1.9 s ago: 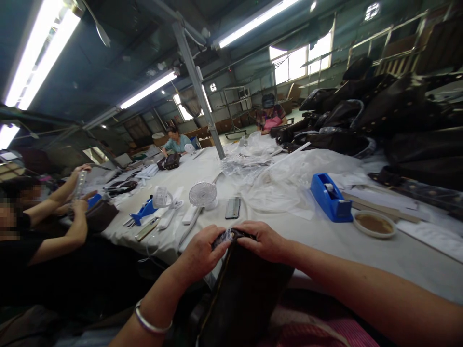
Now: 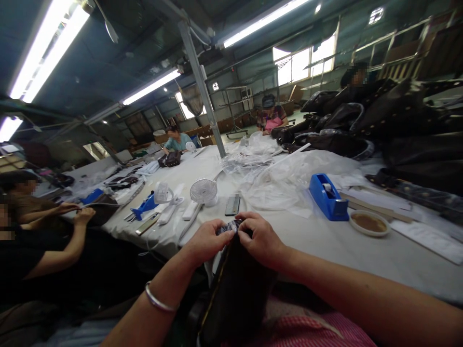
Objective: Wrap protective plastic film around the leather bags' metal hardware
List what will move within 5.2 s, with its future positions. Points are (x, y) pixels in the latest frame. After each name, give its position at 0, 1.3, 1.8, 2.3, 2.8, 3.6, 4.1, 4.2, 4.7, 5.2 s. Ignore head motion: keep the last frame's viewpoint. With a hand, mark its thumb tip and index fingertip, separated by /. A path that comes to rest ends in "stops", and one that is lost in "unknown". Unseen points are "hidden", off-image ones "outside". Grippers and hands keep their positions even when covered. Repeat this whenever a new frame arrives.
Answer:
dark brown leather bag with studded strap: (237, 289) (241, 281) (241, 285) (245, 251) (250, 250) (254, 240) (235, 250) (255, 238) (251, 227) (255, 231)
long clear plastic sleeve: (229, 227) (227, 230) (228, 235) (230, 227) (216, 231) (192, 238) (196, 226) (198, 225) (211, 205) (219, 208)
left hand: (235, 232)/(229, 237) (232, 243)/(229, 235) (233, 246)/(230, 237) (239, 235)/(235, 235) unknown
right hand: (241, 233)/(238, 237) (242, 236)/(228, 221) (247, 232)/(226, 227) (242, 234)/(236, 225) (252, 207)/(247, 212) (270, 181)/(270, 186) unknown

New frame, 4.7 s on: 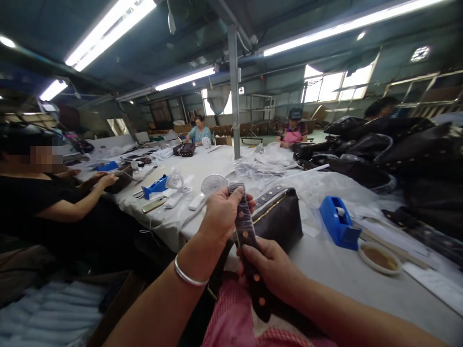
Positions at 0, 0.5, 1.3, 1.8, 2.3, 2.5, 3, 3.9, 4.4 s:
dark brown leather bag with studded strap: (275, 224) (281, 228) (275, 227) (273, 224) (274, 224) (274, 222) (280, 222) (285, 241) (287, 246)
long clear plastic sleeve: (238, 196) (250, 199) (246, 224) (245, 222) (233, 234) (243, 232) (252, 215) (268, 203) (267, 207)
left hand: (244, 186)/(244, 191) (254, 190)/(257, 197) (250, 254)/(256, 242) (249, 249)/(252, 246) (251, 260)/(244, 265) (249, 262)/(249, 256) (278, 221)/(281, 232) (289, 229)/(288, 231) (282, 232)/(284, 231)
right hand: (238, 246)/(238, 258) (256, 278)/(254, 296) (283, 260)/(286, 242) (294, 260)/(289, 254) (288, 288)/(275, 280) (286, 288)/(281, 287) (301, 238)/(293, 233) (285, 203)/(281, 208) (280, 205)/(279, 216)

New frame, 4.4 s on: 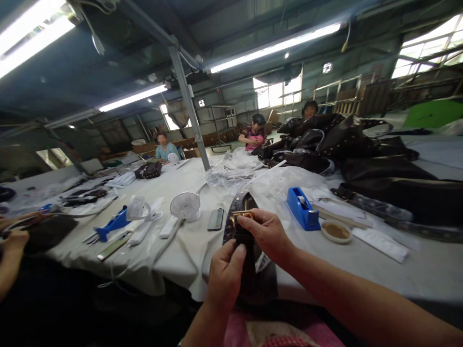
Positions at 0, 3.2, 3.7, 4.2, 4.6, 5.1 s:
dark brown leather bag with studded strap: (252, 258) hidden (259, 227) (248, 260) (245, 265) (243, 263)
long clear plastic sleeve: (230, 222) hidden (236, 201) (222, 214) (220, 216) (219, 214)
short translucent plastic sleeve: hidden (329, 188) (305, 182) (251, 240) (252, 242) (245, 246)
right hand: (238, 218)/(240, 228) (324, 184)/(326, 183) (307, 173)/(307, 181) (264, 229)/(247, 217) (254, 271)/(246, 244) (257, 278)/(261, 275)

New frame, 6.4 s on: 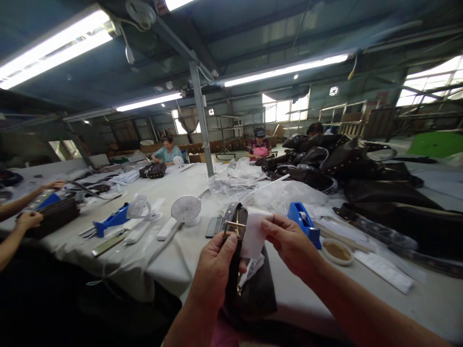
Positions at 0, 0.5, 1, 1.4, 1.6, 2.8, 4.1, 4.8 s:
dark brown leather bag with studded strap: (250, 270) (253, 268) (255, 270) (255, 269) (252, 274) (246, 279) stops
long clear plastic sleeve: (229, 216) (229, 218) (231, 220) (230, 222) (229, 223) (222, 228) (220, 231) (220, 236)
short translucent plastic sleeve: (254, 233) (252, 238) (256, 233) (253, 232) (248, 231) (242, 233) stops
left hand: (235, 235)/(239, 242) (242, 237)/(244, 240) (244, 242)/(247, 250) (244, 244)/(247, 254) (243, 244)/(248, 253) (244, 246)/(248, 259) (247, 246)/(250, 250) (245, 256)/(251, 265)
right hand: (262, 222)/(260, 227) (253, 232)/(251, 238) (259, 221)/(262, 231) (258, 220)/(259, 232) (256, 223)/(256, 237) (253, 226)/(248, 238) (245, 237)/(243, 244) (247, 240)/(246, 254)

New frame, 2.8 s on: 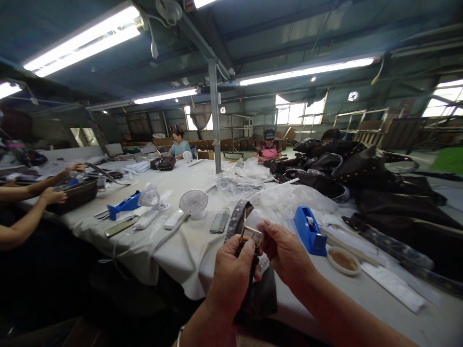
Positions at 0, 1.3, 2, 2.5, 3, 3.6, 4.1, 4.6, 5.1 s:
dark brown leather bag with studded strap: (255, 270) (252, 270) (253, 268) (253, 266) (255, 266) (253, 263) (252, 264) (248, 247) hidden
short translucent plastic sleeve: (254, 227) (253, 227) (255, 227) (253, 228) (247, 229) (247, 231) (244, 236) (239, 239) (244, 239)
left hand: (255, 239)/(258, 252) (258, 239)/(260, 244) (255, 249)/(259, 258) (253, 247)/(255, 244) (247, 244)/(248, 247) (247, 246)/(248, 247) (240, 244)/(241, 245) (246, 252)/(250, 260) unknown
right hand: (265, 221)/(259, 232) (257, 231)/(253, 238) (258, 234)/(256, 247) (255, 240)/(254, 257) (259, 243)/(255, 242) (258, 247)/(256, 250) (255, 254)/(256, 264) (254, 244)/(252, 252) unknown

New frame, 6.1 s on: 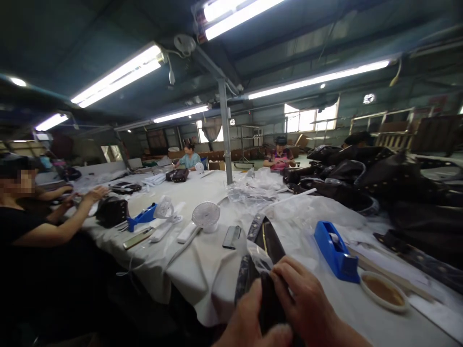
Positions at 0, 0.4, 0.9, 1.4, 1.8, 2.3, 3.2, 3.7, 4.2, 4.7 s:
dark brown leather bag with studded strap: (268, 275) (268, 273) (269, 272) (267, 259) (270, 257) (279, 261) (279, 276) (291, 274) (292, 267) (292, 268)
long clear plastic sleeve: (251, 236) (253, 236) (255, 236) (249, 230) (252, 233) (258, 238) (253, 249) (263, 240) (276, 229) hidden
short translucent plastic sleeve: (260, 258) (267, 252) (261, 265) (262, 268) (277, 273) (297, 253) (283, 263) (281, 263) (267, 263) (276, 252)
right hand: (273, 267)/(270, 276) (277, 274)/(274, 280) (282, 278)/(285, 295) (277, 299)/(281, 310) (292, 260)/(296, 283) (303, 263)/(302, 262) (293, 280)/(294, 289) (289, 285)/(291, 290) (303, 312)/(293, 297) (287, 297)/(289, 298)

